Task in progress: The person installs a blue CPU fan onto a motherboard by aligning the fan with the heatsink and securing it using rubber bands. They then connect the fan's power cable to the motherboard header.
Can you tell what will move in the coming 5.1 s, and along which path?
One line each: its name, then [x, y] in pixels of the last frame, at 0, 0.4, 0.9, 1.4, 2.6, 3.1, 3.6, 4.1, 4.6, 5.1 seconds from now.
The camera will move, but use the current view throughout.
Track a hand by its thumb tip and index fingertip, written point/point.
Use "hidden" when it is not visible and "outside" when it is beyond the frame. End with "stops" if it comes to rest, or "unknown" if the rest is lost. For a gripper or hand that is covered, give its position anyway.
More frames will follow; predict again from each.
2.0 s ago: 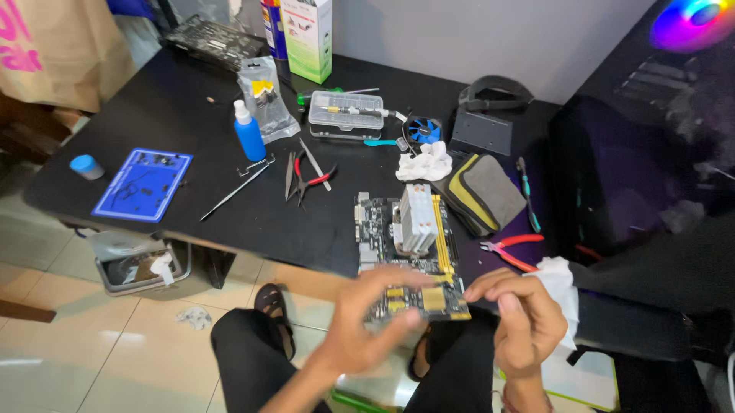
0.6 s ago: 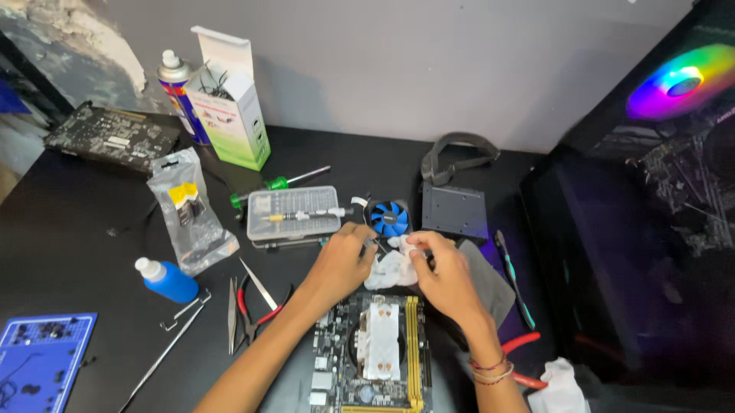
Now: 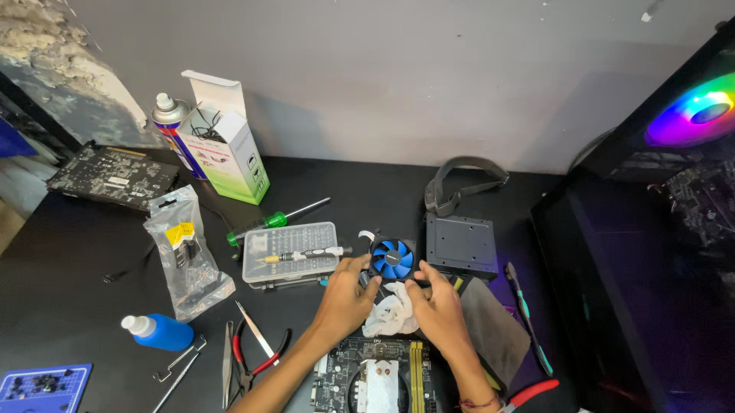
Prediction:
blue CPU fan with black frame: [393, 259] [395, 259] [398, 269] [419, 291] [416, 319] [426, 343] [434, 361] [443, 346] [452, 354] [443, 357]
left hand: [377, 277]/[372, 258] [377, 278]/[375, 251] [371, 289]/[367, 258] [382, 320]/[376, 267] [375, 337]/[380, 293] [370, 339]/[374, 333] [355, 351]/[363, 339] [363, 364]/[380, 302] [376, 400]/[389, 355] [370, 369]/[368, 359]
right hand: [411, 282]/[422, 262] [412, 288]/[414, 271] [421, 297]/[435, 268] [439, 305]/[438, 278] [439, 339]/[443, 305] [440, 371]/[449, 343] [465, 384]/[472, 352] [473, 377]/[475, 328] [469, 390]/[497, 288] [438, 402]/[467, 299]

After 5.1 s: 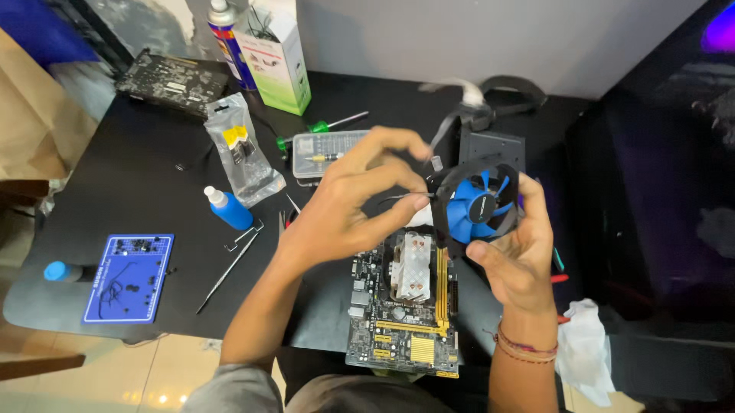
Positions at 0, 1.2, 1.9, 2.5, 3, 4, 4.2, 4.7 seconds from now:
blue CPU fan with black frame: [479, 205] [487, 254] [488, 268] [495, 279] [511, 283] [510, 311] [511, 309] [511, 298]
left hand: [423, 198]/[421, 196] [433, 227]/[433, 234] [444, 228]/[437, 235] [463, 250]/[470, 258] [458, 272]/[463, 272] [464, 288]/[483, 288] [462, 281]/[483, 288] [470, 282]/[482, 277]
right hand: [470, 247]/[500, 177] [546, 247]/[467, 279] [544, 222]/[450, 262] [526, 280]/[466, 265] [553, 282]/[482, 270] [554, 294]/[498, 310] [556, 291]/[501, 308] [564, 283]/[508, 304]

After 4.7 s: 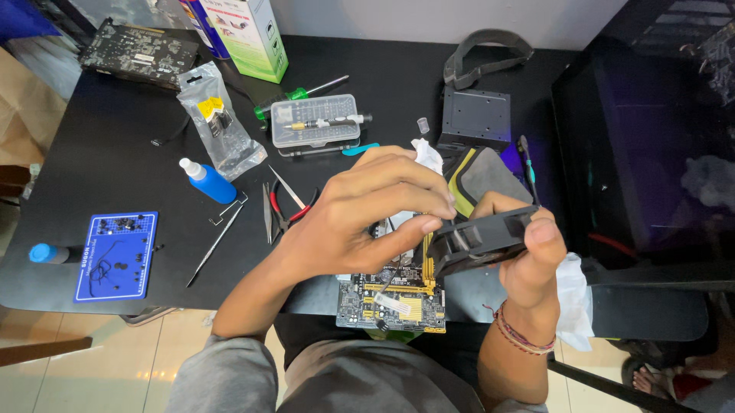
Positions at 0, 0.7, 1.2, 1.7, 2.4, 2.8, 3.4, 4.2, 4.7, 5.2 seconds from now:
blue CPU fan with black frame: [483, 241] [421, 215] [423, 240] [409, 237] [412, 238] [413, 239] [435, 218] [429, 222] [421, 199] [435, 232]
left hand: [436, 221]/[449, 216] [410, 172]/[434, 156] [430, 196]/[459, 172] [444, 210]/[469, 191] [447, 223]/[473, 196] [442, 212]/[462, 190] [431, 179]/[470, 152] [419, 253]/[474, 177] [427, 189]/[433, 140] [449, 268]/[443, 203]
right hand: [532, 220]/[483, 249] [500, 261]/[469, 220] [481, 196]/[479, 161] [499, 190]/[494, 189] [481, 207]/[488, 203] [487, 209]/[489, 204] [476, 199]/[502, 211] [474, 233]/[501, 235] [475, 172]/[491, 180] [444, 275]/[464, 184]

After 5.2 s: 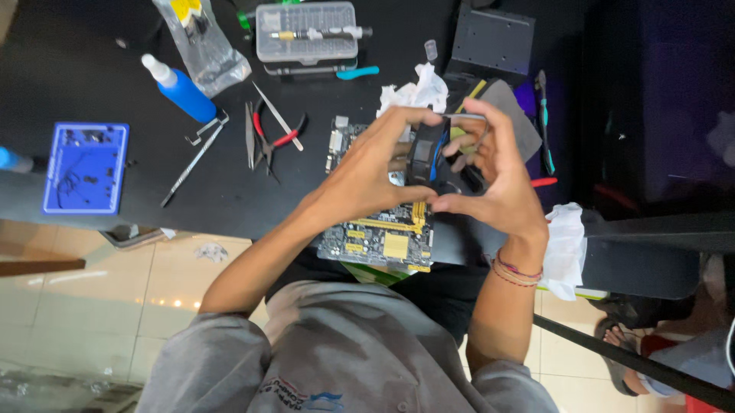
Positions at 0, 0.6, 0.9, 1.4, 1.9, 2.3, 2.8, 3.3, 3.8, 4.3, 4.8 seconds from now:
blue CPU fan with black frame: [428, 158] [432, 161] [427, 165] [431, 165] [413, 163] [412, 165] [410, 165] [411, 165] [413, 166] [411, 168] [441, 161]
left hand: [439, 199]/[440, 123] [414, 196]/[436, 113] [400, 199]/[427, 111] [412, 211]/[418, 113] [412, 198]/[430, 121] [413, 196]/[427, 124] [408, 197]/[425, 124] [410, 198]/[426, 124] [408, 197]/[426, 125] [403, 197]/[427, 128] [407, 215]/[412, 109]
right hand: [433, 206]/[468, 105] [421, 195]/[459, 127] [418, 199]/[450, 135] [421, 197]/[461, 139] [403, 201]/[439, 141] [401, 204]/[442, 139] [406, 204]/[423, 159] [411, 198]/[420, 161] [405, 206]/[440, 143] [399, 201]/[428, 151] [449, 188]/[434, 153]

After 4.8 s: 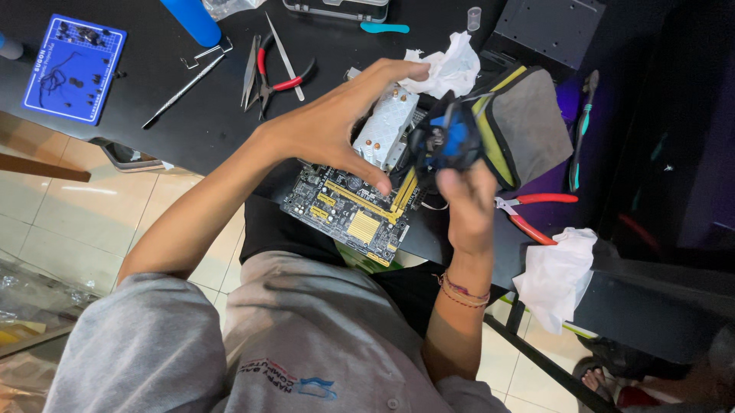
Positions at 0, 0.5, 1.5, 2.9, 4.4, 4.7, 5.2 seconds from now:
blue CPU fan with black frame: [446, 141] [463, 156] [445, 142] [417, 115] [412, 141] [417, 140] [421, 132]
left hand: [389, 192]/[423, 70] [389, 192]/[423, 74] [426, 195]/[450, 97] [405, 145]/[424, 72] [402, 188]/[439, 109] [427, 156]/[437, 100] [421, 134]/[437, 89]
right hand: [445, 174]/[441, 131] [501, 177]/[468, 134] [510, 163]/[447, 170] [448, 189]/[444, 169] [412, 199]/[415, 191] [432, 193]/[432, 188] [439, 188]/[448, 184]

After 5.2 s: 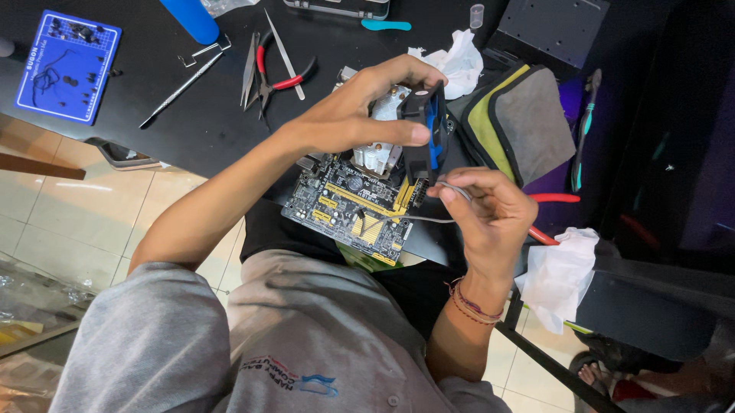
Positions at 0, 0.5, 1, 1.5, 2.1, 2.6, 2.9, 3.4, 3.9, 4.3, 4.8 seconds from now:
blue CPU fan with black frame: [425, 132] [418, 134] [429, 135] [435, 130] [437, 127] [437, 126] [433, 127] [425, 136] [411, 140] stops
left hand: [425, 135]/[441, 88] [387, 163]/[420, 82] [393, 171]/[427, 82] [411, 174]/[427, 81] [414, 166]/[430, 76] [417, 170]/[431, 80] [425, 166]/[425, 98] [412, 198]/[433, 111] [394, 181]/[439, 96] [387, 183]/[429, 107] [388, 182]/[443, 105]
right hand: [442, 189]/[451, 184] [444, 181]/[451, 175] [452, 181]/[460, 184] [462, 174]/[468, 178] [472, 168]/[478, 174] [462, 166]/[467, 168] [448, 167]/[472, 143] [413, 177]/[468, 130] [394, 181]/[431, 130] [419, 175]/[457, 127] [460, 149]/[450, 138]

